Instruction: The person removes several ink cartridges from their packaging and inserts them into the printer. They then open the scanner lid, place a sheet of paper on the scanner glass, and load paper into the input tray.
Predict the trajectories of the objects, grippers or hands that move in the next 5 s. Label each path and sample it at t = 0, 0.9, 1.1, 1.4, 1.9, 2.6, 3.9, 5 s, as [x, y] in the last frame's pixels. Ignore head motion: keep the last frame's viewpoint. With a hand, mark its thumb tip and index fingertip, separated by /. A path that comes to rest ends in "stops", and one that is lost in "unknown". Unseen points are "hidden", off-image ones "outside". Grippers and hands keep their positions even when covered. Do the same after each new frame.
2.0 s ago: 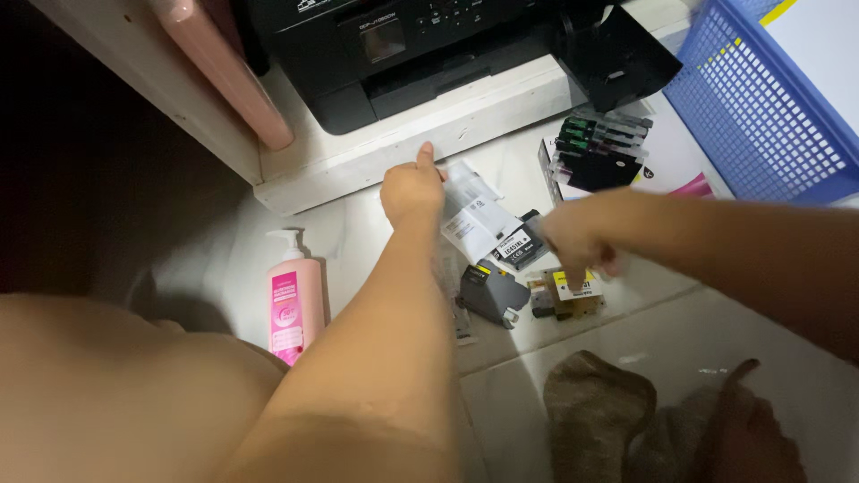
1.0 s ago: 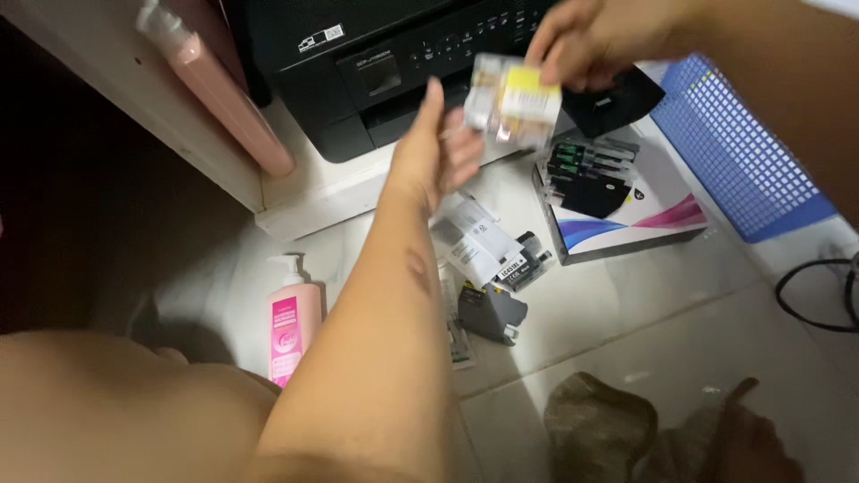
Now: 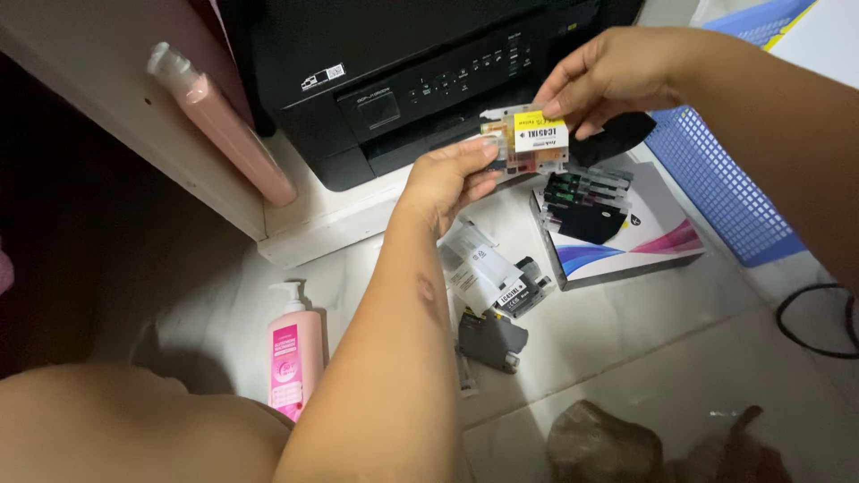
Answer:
clear ink cartridge with yellow label: [528, 141] [510, 144] [510, 147] [510, 142] [511, 150] [481, 255] [496, 255] [496, 255]
left hand: [491, 147]/[495, 145] [495, 163]/[499, 162] [501, 166]/[501, 163] [499, 149]/[501, 147] [492, 155]/[496, 152] [463, 256]/[442, 255] [589, 231]/[532, 165] [540, 145]/[525, 171]
right hand: [547, 113]/[538, 117] [561, 118]/[557, 127] [564, 118]/[558, 129] [567, 116]/[560, 131] [569, 122]/[563, 131] [631, 136]/[641, 136] [614, 193]/[613, 187] [604, 216]/[605, 190]

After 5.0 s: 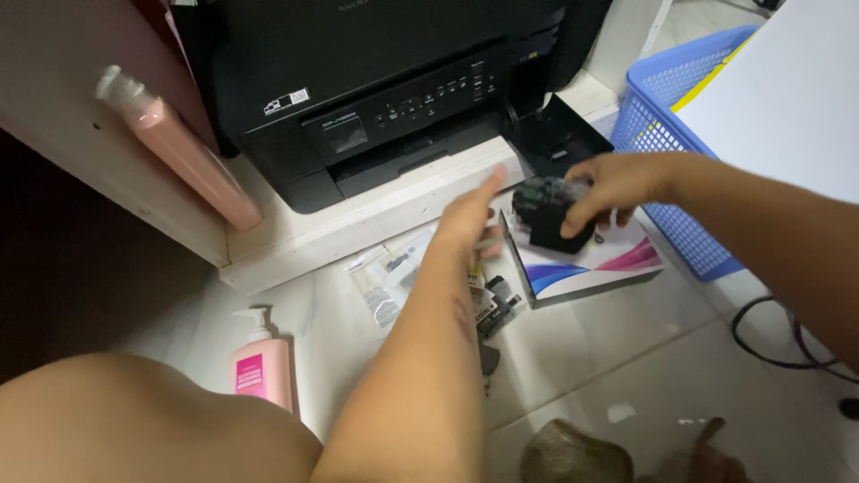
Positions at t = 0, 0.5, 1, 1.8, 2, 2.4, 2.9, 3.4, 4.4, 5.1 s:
wide black ink cartridge: [558, 189] [534, 139] [521, 152] [440, 217] [421, 244] [441, 240] [455, 225] [470, 221] [488, 220] [507, 167]
yellow ink cartridge with black side: [554, 199] [530, 150] [517, 165] [432, 226] [412, 252] [432, 248] [432, 234] [448, 225] [474, 224] [497, 174]
cyan ink cartridge with black side: [550, 208] [526, 160] [510, 177] [425, 235] [405, 261] [424, 257] [422, 245] [440, 236] [464, 233] [487, 182]
magenta ink cartridge with black side: [549, 227] [526, 183] [507, 195] [417, 247] [399, 273] [415, 267] [416, 257] [433, 248] [454, 243] [476, 193]
left hand: [502, 168]/[490, 191] [525, 127]/[526, 151] [519, 142]/[524, 154] [432, 195]/[439, 217] [417, 213]/[419, 234] [423, 205]/[436, 233] [414, 188]/[441, 230] [431, 180]/[461, 229] [459, 178]/[489, 231] [488, 126]/[498, 159]
right hand: [564, 234]/[566, 208] [531, 198]/[556, 145] [537, 134]/[525, 163] [478, 205]/[477, 219] [482, 232]/[480, 240] [456, 223]/[445, 236] [461, 193]/[456, 221] [468, 181]/[474, 213] [467, 183]/[486, 220] [502, 141]/[495, 152]

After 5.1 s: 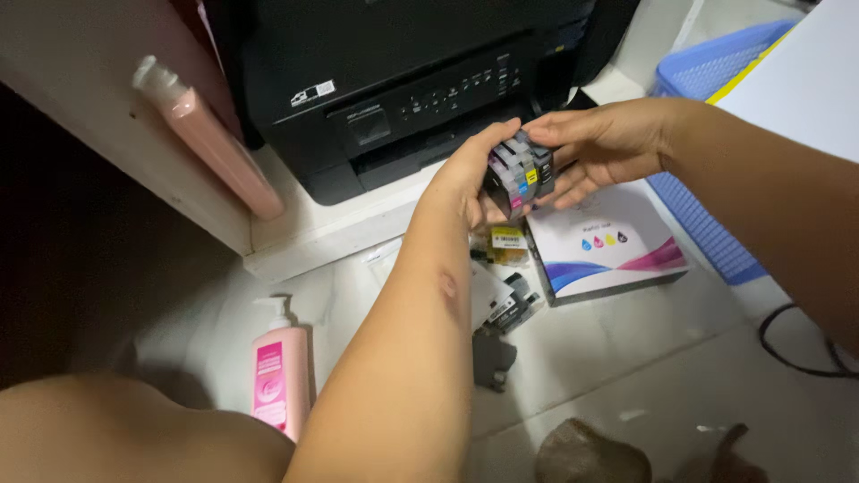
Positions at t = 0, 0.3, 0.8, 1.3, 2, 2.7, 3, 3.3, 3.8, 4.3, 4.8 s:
wide black ink cartridge: [536, 161] [547, 115] [583, 77] [586, 80] [578, 80] [571, 76] [572, 76] [565, 74] [570, 70] [558, 67] [561, 64]
yellow ink cartridge with black side: [525, 168] [530, 142] [528, 157] [518, 168] [510, 177] [512, 183] [515, 183] [506, 186] stops
cyan ink cartridge with black side: [514, 176] [521, 154] [520, 168] [510, 178] [504, 186] [506, 192] [509, 192] [500, 195] stops
magenta ink cartridge with black side: [502, 186] [513, 169] [512, 183] [504, 192] [499, 202] [502, 207] stops
left hand: [515, 119]/[524, 154] [511, 95]/[531, 122] [516, 114]/[524, 141] [500, 125]/[506, 151] [499, 135]/[506, 161] [501, 143]/[504, 166] [502, 143]/[508, 166] [492, 151]/[498, 173] stops
right hand: [530, 134]/[521, 146] [561, 92]/[543, 113] [615, 40]/[609, 66] [615, 47]/[605, 65] [601, 56]/[596, 73] [593, 53]/[591, 67] [590, 56]/[593, 70] [580, 75]/[586, 75] [575, 68]/[589, 74] [570, 67]/[574, 71] [579, 73]/[576, 69]

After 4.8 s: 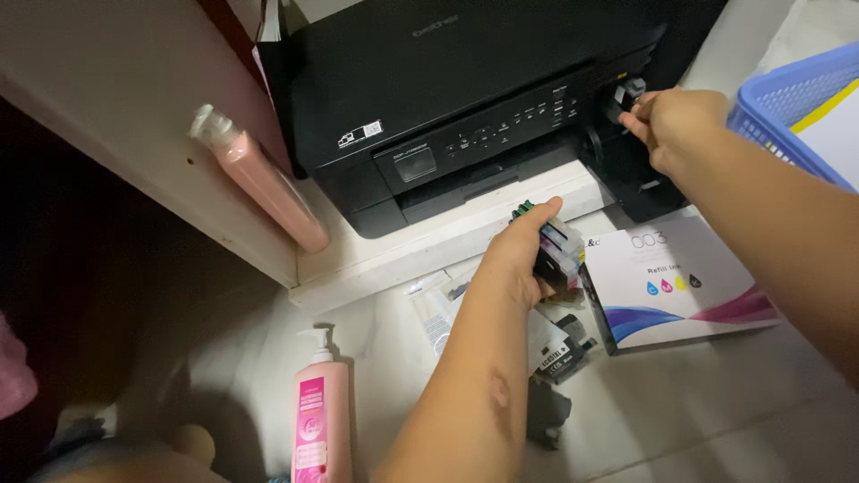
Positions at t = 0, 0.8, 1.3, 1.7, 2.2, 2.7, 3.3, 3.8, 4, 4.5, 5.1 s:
yellow ink cartridge with black side: [566, 240] [576, 238] [580, 213] [586, 221] [621, 153] [630, 138] [622, 126] [626, 107] [620, 106] [620, 98] [616, 97]
cyan ink cartridge with black side: [560, 251] [569, 251] [572, 227] [576, 230] [570, 224] [564, 231] [565, 234] [562, 241] stops
magenta ink cartridge with black side: [553, 266] [562, 266] [565, 243] [568, 246] [564, 250] [556, 256] [558, 259] stops
left hand: [554, 198]/[559, 223] [564, 193]/[570, 218] [559, 173]/[575, 196] [561, 169]/[582, 190] [555, 171]/[565, 193] [551, 179]/[558, 206] [551, 186]/[559, 211] [548, 189]/[554, 216] [550, 190]/[555, 217] stops
right hand: [645, 105]/[643, 101] [621, 136]/[631, 97] [598, 144]/[577, 162] [574, 207]/[556, 212] [645, 130]/[615, 153] [653, 107]/[648, 120] [638, 99]/[642, 116] [666, 86]/[646, 102] [677, 97]/[648, 119] [681, 87]/[661, 96] [682, 75]/[664, 96]

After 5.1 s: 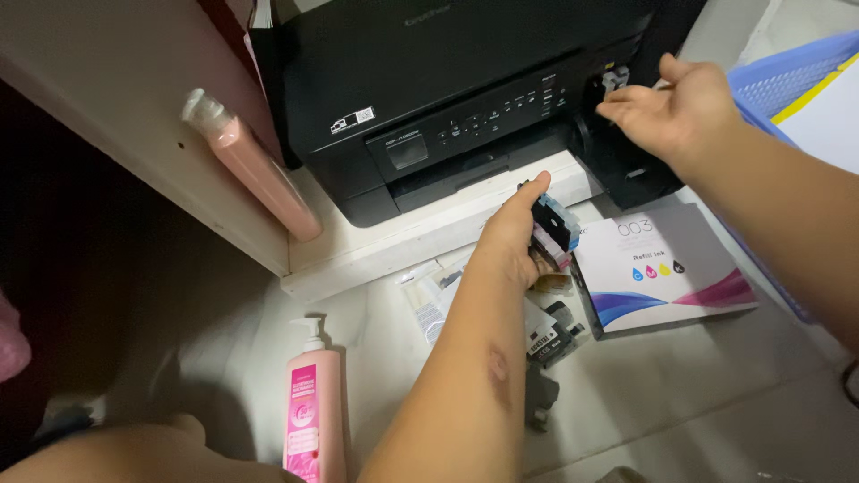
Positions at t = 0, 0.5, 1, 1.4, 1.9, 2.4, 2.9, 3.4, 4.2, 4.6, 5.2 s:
cyan ink cartridge with black side: [556, 224] [554, 222] [554, 222] [553, 207] [570, 209] [583, 192] [598, 174] [616, 126] [612, 113] [605, 103] [605, 92]
magenta ink cartridge with black side: [549, 247] [544, 244] [545, 245] [545, 225] [553, 226] [552, 213] [548, 212] [543, 235] stops
left hand: [545, 174]/[551, 202] [543, 170]/[547, 199] [541, 168]/[549, 200] [530, 145]/[548, 178] [548, 148]/[563, 170] [515, 132]/[558, 153] [502, 136]/[537, 173] [502, 156]/[535, 203] [514, 184]/[530, 212] stops
right hand: [668, 64]/[651, 86] [671, 76]/[659, 85] [665, 76]/[641, 105] [600, 107]/[596, 128] [561, 192]/[552, 204] [590, 156]/[564, 189] [612, 137]/[591, 163] [625, 104]/[642, 123] [622, 93]/[632, 108] [631, 98]/[624, 98] [630, 101]/[616, 98]

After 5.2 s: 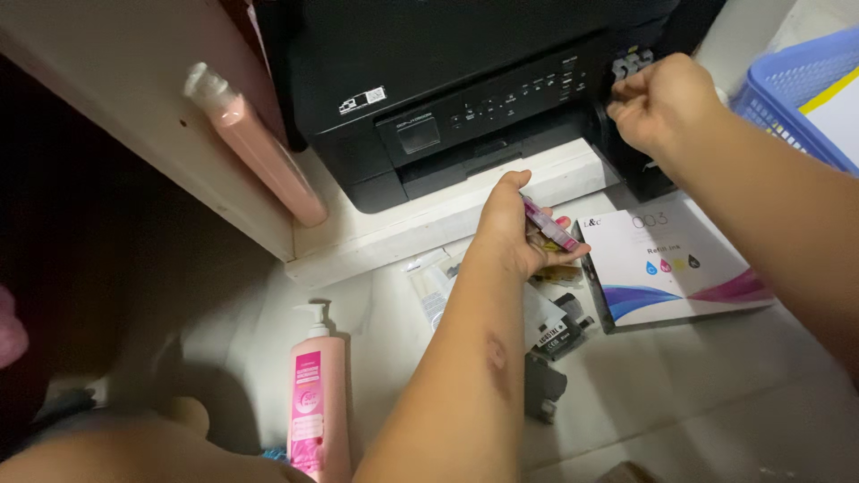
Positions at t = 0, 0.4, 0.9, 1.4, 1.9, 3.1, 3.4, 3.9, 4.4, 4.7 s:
magenta ink cartridge with black side: [550, 225] [544, 221] [538, 207] [566, 172] [593, 159] [619, 91] [609, 92] [606, 86] stops
left hand: [524, 174]/[540, 204] [516, 169]/[534, 198] [510, 164]/[538, 188] [527, 124]/[549, 144] [523, 118]/[538, 149] [490, 145]/[519, 168] [482, 146]/[517, 164] [479, 135]/[521, 145] [476, 139]/[520, 152] [481, 149]/[516, 161]
right hand: [643, 85]/[628, 83] [651, 100]/[636, 103] [648, 78]/[627, 89] [588, 142]/[570, 167] [618, 135]/[593, 154] [636, 65]/[632, 86] [648, 78]/[638, 88] [662, 76]/[651, 91] [651, 74]/[633, 88] [653, 75]/[641, 87]

